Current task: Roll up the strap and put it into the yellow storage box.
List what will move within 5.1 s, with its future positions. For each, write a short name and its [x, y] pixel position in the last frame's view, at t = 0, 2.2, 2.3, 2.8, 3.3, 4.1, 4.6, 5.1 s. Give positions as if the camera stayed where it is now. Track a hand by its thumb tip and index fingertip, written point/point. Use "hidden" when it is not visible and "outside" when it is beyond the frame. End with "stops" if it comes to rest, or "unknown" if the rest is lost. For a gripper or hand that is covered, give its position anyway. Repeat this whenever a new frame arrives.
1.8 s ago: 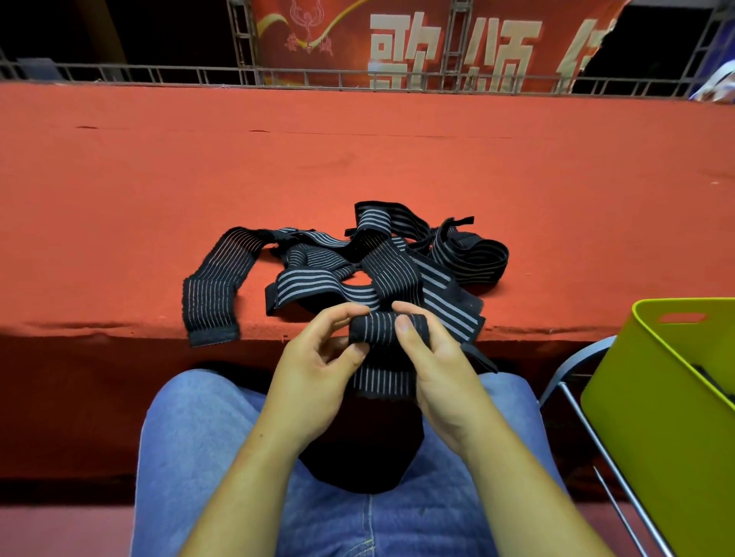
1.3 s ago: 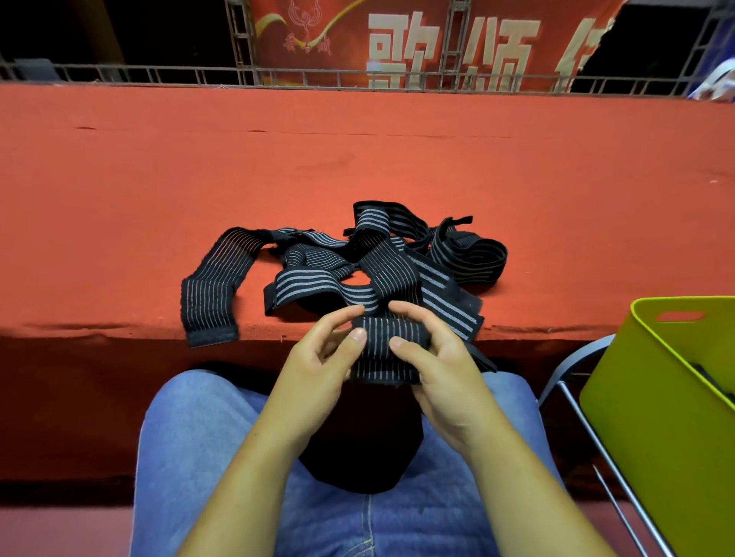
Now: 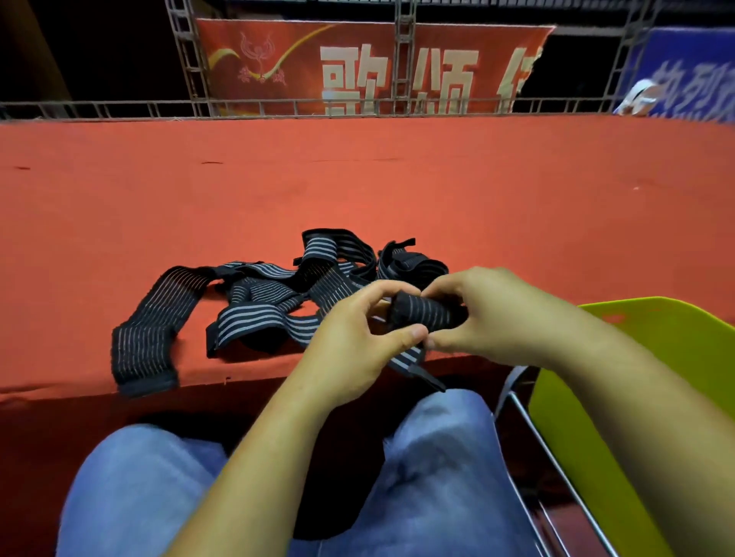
black pinstriped elastic strap: [423, 312] [697, 505] [709, 500] outside hidden hidden hidden hidden
black pinstriped elastic strap: [333, 289] [333, 289] [333, 289] [333, 289] [333, 289] [340, 308] [332, 345] [358, 368]
left hand: [421, 331]/[421, 297] [617, 370]/[634, 373] [618, 370]/[634, 371] [511, 321]/[525, 313] [365, 331]/[363, 303] [337, 344]/[336, 314] [325, 326]/[326, 299] [351, 384]/[358, 372]
right hand: [422, 341]/[418, 318] [639, 502]/[631, 470] [643, 493]/[636, 457] [592, 295]/[604, 301] [415, 309]/[420, 316] [333, 349]/[346, 321] [372, 381]/[348, 381] [354, 353]/[342, 348]

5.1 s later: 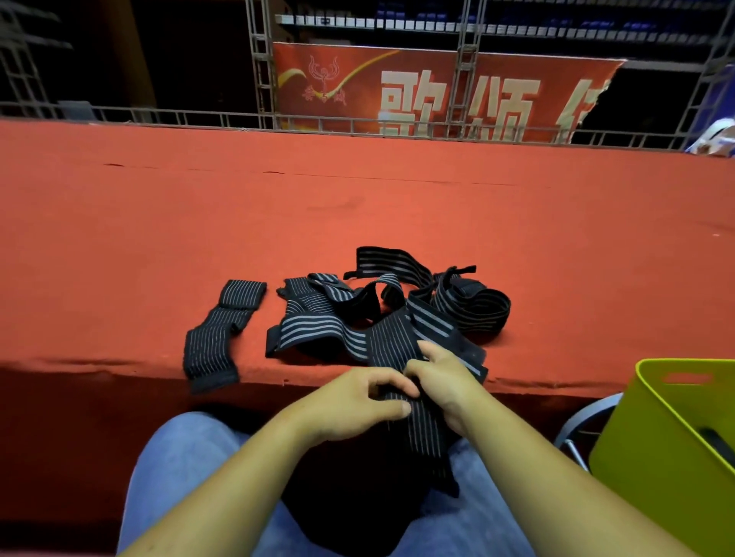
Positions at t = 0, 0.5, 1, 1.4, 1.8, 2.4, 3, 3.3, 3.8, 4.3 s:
black pinstriped elastic strap: [411, 390] [406, 374] [391, 381] [389, 383] [378, 364] [383, 315] [383, 315] [418, 322] [418, 368] [410, 369]
black pinstriped elastic strap: [467, 288] [467, 288] [467, 288] [467, 288] [467, 288] [465, 286] [495, 286] [489, 265] [462, 285] [497, 280]
black strap with wide grey stripes: [474, 310] [474, 310] [474, 310] [474, 310] [463, 304] [470, 297] [475, 297] [467, 282] [469, 309] [455, 314]
left hand: [408, 406]/[416, 395] [391, 357]/[387, 355] [378, 361]/[388, 352] [381, 333]/[401, 333] [372, 319]/[392, 316] [379, 279]/[392, 282] [383, 280]/[396, 282] [424, 292]/[435, 292] [448, 311]/[452, 308] [431, 314]/[431, 314]
right hand: [409, 374]/[398, 367] [428, 399]/[397, 393] [416, 404]/[395, 374] [467, 340]/[462, 310] [484, 298]/[473, 296] [475, 290]/[463, 304] [506, 274]/[498, 278] [486, 280]/[490, 263] [481, 286]/[462, 278] [536, 281]/[517, 266]

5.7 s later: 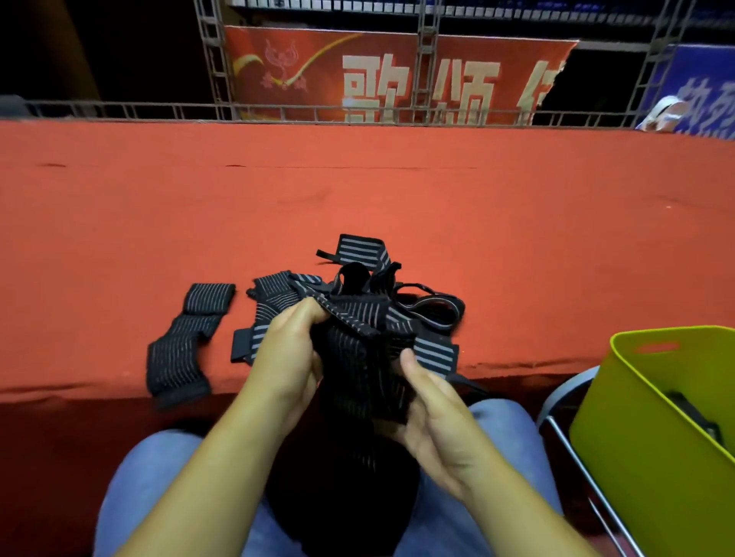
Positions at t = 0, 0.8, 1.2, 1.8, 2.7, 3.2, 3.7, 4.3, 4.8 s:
black pinstriped elastic strap: [347, 362] [326, 444] [318, 439] [346, 415] [352, 416] [368, 419] [361, 402] [340, 411] [365, 401]
black pinstriped elastic strap: [390, 373] [379, 454] [387, 441] [368, 411] [371, 400] [382, 421] [389, 418] [386, 401] [376, 390]
left hand: [326, 317]/[333, 318] [324, 363]/[346, 356] [305, 364]/[320, 351] [329, 367]/[343, 375] [336, 374]/[344, 383] [356, 377]/[366, 357] [383, 393]/[374, 360] [348, 365]/[351, 365] [391, 404]/[378, 385]
right hand: [395, 355]/[366, 353] [360, 413]/[361, 428] [390, 413]/[381, 407] [379, 376]/[358, 371] [369, 388]/[361, 374] [395, 366]/[381, 359] [391, 366]/[378, 358] [408, 361]/[381, 363] [394, 368]/[367, 370]

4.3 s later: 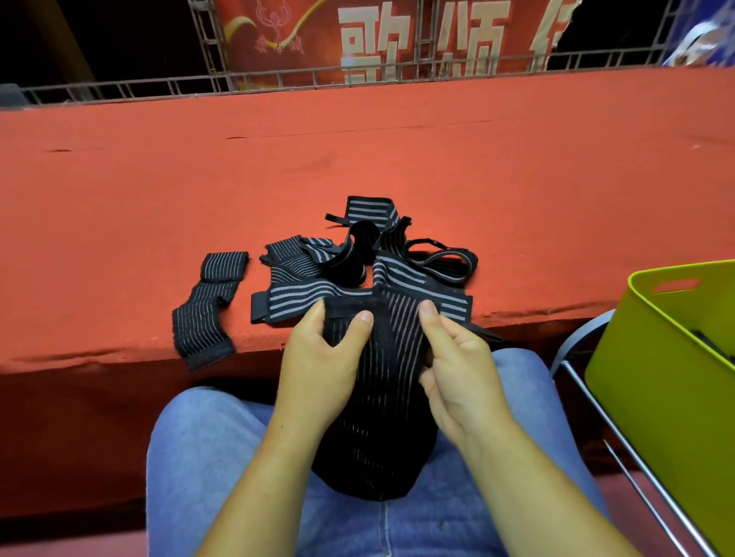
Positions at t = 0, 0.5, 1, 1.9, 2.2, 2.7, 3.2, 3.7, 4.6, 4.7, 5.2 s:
black pinstriped elastic strap: [358, 356] [382, 346] [390, 351] [392, 348] [394, 348] [390, 348] [399, 346] [397, 340] [397, 339] [396, 339] [393, 346]
left hand: [363, 313]/[366, 313] [407, 347]/[394, 330] [372, 312]/[375, 312] [368, 307]/[364, 292] [371, 308]/[378, 313] [373, 315]/[379, 303] [386, 332]/[390, 318] [380, 329]/[383, 303] [378, 338]/[381, 309] [374, 337]/[379, 308] [365, 346]/[382, 321]
right hand: [422, 308]/[395, 310] [408, 315]/[382, 317] [428, 306]/[398, 305] [414, 310]/[392, 308] [417, 312]/[398, 312] [410, 325]/[393, 321] [423, 335]/[397, 313] [414, 321]/[409, 310] [415, 331]/[410, 306] [414, 331]/[406, 310] [406, 321]/[383, 323]

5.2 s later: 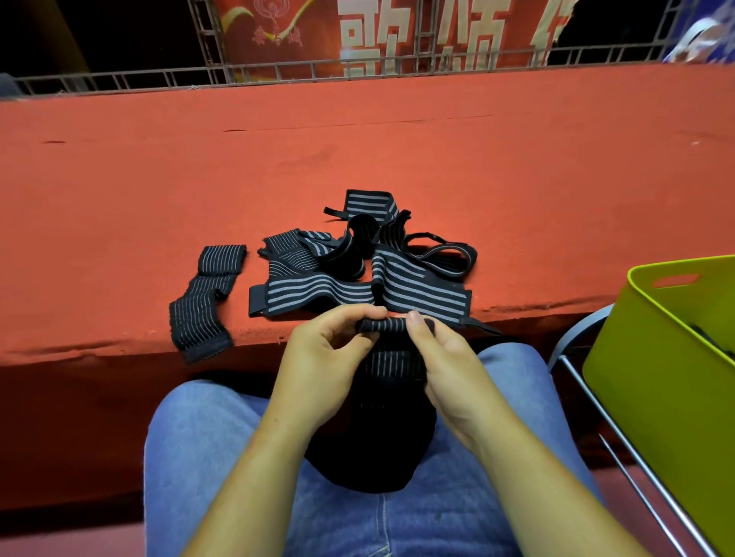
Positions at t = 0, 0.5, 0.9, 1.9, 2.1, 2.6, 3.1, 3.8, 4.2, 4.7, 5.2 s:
left hand: [364, 339]/[382, 314] [382, 325]/[374, 279] [377, 328]/[382, 310] [360, 311]/[390, 317] [358, 312]/[397, 320] [381, 327]/[393, 312] [383, 343]/[397, 310] [380, 319]/[366, 280] [382, 329]/[397, 315] [377, 347]/[397, 316] [370, 332]/[387, 308]
right hand: [406, 313]/[383, 316] [396, 332]/[386, 309] [406, 330]/[403, 298] [405, 329]/[397, 300] [405, 330]/[398, 291] [402, 334]/[398, 289] [401, 318]/[391, 316] [405, 327]/[397, 301] [406, 328]/[405, 296] [411, 314]/[388, 322] [409, 330]/[404, 313]

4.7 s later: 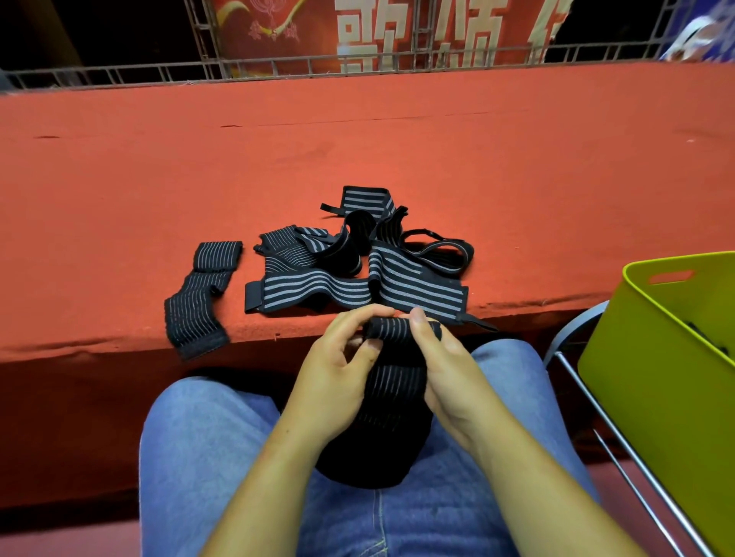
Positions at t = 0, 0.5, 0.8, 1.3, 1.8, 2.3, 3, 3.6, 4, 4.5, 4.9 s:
black pinstriped elastic strap: [397, 339] [400, 339] [400, 342] [395, 342] [398, 349] [395, 348] [395, 348] [395, 350] stops
black pinstriped elastic strap: [399, 339] [401, 339] [401, 342] [396, 342] [398, 349] [396, 348] [395, 348] [396, 350] stops
left hand: [374, 343]/[394, 311] [367, 328]/[384, 304] [380, 336]/[388, 312] [372, 344]/[383, 311] [379, 327]/[389, 321] [382, 343]/[384, 307] [380, 331]/[386, 322] [383, 341]/[384, 311] [377, 324]/[389, 324] [377, 353]/[384, 322] [382, 334]/[393, 331]
right hand: [408, 310]/[385, 318] [406, 325]/[401, 309] [406, 336]/[401, 303] [406, 321]/[387, 322] [402, 342]/[393, 327] [405, 335]/[393, 324] [399, 343]/[392, 316] [406, 331]/[393, 322] [405, 345]/[395, 326] [397, 342]/[395, 324] [400, 353]/[396, 324]

